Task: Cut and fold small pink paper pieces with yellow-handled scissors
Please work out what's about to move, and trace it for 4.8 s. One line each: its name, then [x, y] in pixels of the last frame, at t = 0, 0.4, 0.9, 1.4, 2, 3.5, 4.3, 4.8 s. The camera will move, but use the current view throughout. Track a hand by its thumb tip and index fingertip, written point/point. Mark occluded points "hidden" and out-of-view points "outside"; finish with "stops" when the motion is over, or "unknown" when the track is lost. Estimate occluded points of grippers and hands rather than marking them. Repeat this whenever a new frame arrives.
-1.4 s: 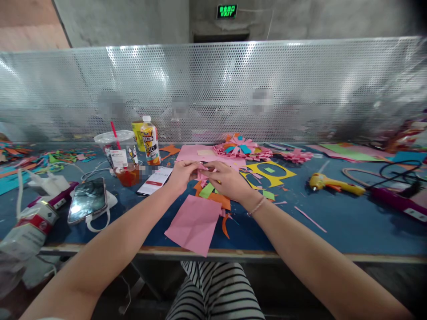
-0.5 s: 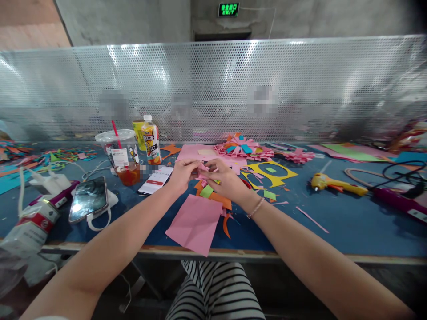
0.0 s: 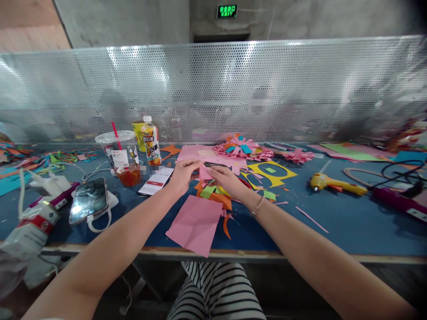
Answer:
small pink paper piece: [204, 170] [204, 170] [204, 171] [203, 171] [203, 171] [205, 165] [208, 166] [201, 159]
left hand: [205, 162]/[204, 162] [207, 164]/[206, 164] [206, 163]/[205, 163] [205, 162]/[204, 163] [205, 163]/[204, 164] [200, 160]/[199, 162] [210, 170]/[206, 167] [205, 163]/[201, 164]
right hand: [206, 169]/[206, 175] [204, 171]/[209, 179] [203, 172]/[205, 178] [203, 172]/[206, 179] [203, 173]/[211, 181] [214, 165]/[211, 166] [210, 166]/[212, 168] [221, 187]/[228, 183]

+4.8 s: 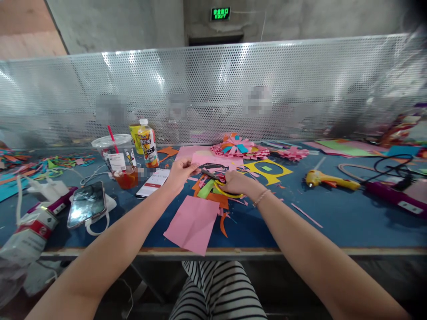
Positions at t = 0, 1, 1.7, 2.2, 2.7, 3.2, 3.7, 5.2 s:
small pink paper piece: [197, 160] [190, 158] [193, 157] [200, 167] [209, 175] [208, 174] [210, 172] [190, 156]
yellow-handled scissors: [222, 183] [225, 154] [211, 165] [213, 163] [222, 158] [228, 156] [232, 153] [209, 169]
left hand: [201, 164]/[196, 165] [186, 161]/[196, 158] [195, 157]/[194, 161] [201, 163]/[198, 168] [210, 171]/[207, 180] [211, 171]/[207, 178] [208, 170]/[205, 178] [193, 159]/[192, 160]
right hand: [218, 186]/[225, 182] [219, 163]/[225, 160] [203, 169]/[207, 170] [203, 169]/[212, 166] [208, 166]/[216, 161] [212, 163]/[220, 159] [215, 158]/[225, 156] [202, 176]/[205, 178]

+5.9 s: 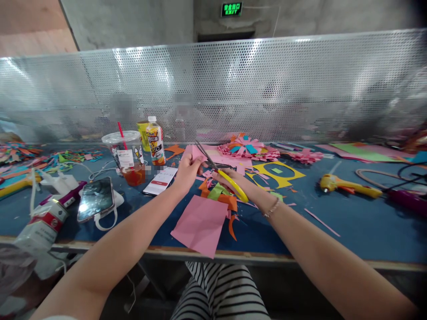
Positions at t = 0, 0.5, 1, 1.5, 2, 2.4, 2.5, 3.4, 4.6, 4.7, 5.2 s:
small pink paper piece: [197, 155] [203, 159] [209, 162] [210, 164] [211, 166] [208, 172] [208, 172] [210, 172] [211, 160] [212, 160] [215, 163]
yellow-handled scissors: [219, 171] [231, 162] [232, 162] [231, 161] [231, 162] [225, 165] [224, 165] [230, 162] [236, 159] stops
left hand: [203, 157]/[201, 160] [210, 162]/[206, 163] [215, 164]/[209, 167] [217, 167]/[206, 170] [217, 166]/[210, 171] [211, 161]/[208, 169] [210, 162]/[209, 166] [211, 164]/[212, 164] [206, 167]/[207, 154] [206, 167]/[206, 153] [212, 166]/[209, 161]
right hand: [211, 174]/[215, 181] [216, 165]/[222, 173] [215, 171]/[223, 166] [213, 170]/[222, 166] [214, 172]/[224, 166] [213, 173]/[220, 168] [214, 175]/[218, 169] [213, 171]/[222, 168] [218, 169]/[227, 168] stops

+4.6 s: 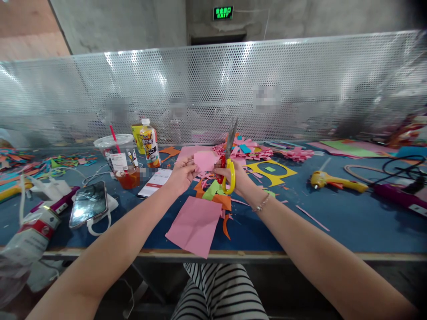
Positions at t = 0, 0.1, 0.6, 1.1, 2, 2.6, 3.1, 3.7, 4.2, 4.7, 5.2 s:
small pink paper piece: [204, 161] [205, 161] [208, 164] [206, 167] [209, 167] [205, 174] [192, 160] [192, 160] [192, 160] [196, 159] [205, 165]
yellow-handled scissors: [228, 159] [229, 159] [228, 159] [226, 160] [229, 159] [221, 169] [216, 166] [211, 173] [211, 173] [220, 162] [234, 157]
left hand: [199, 168]/[200, 155] [199, 168]/[199, 154] [205, 167]/[203, 162] [204, 169]/[204, 165] [211, 174]/[205, 172] [206, 170]/[199, 163] [193, 155]/[192, 159] [192, 155]/[190, 162] [192, 155]/[190, 160] [195, 161]/[196, 159] [196, 168]/[207, 166]
right hand: [210, 169]/[220, 168] [210, 170]/[221, 169] [210, 171]/[219, 170] [213, 169]/[217, 170] [212, 167]/[223, 165] [213, 175]/[213, 168] [207, 173]/[215, 176] [204, 179]/[215, 187] [201, 180]/[214, 187] [209, 164]/[216, 173] [213, 164]/[224, 163]

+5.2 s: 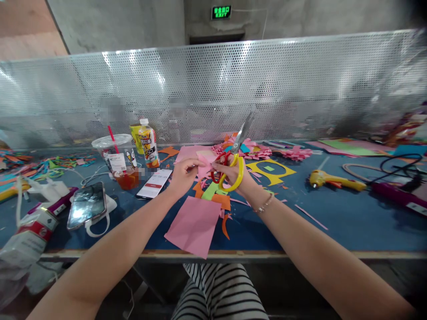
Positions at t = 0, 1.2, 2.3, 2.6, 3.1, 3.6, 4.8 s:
yellow-handled scissors: [233, 156] [230, 158] [234, 156] [237, 154] [237, 154] [225, 159] [223, 160]
left hand: [195, 168]/[206, 166] [209, 170]/[202, 172] unknown

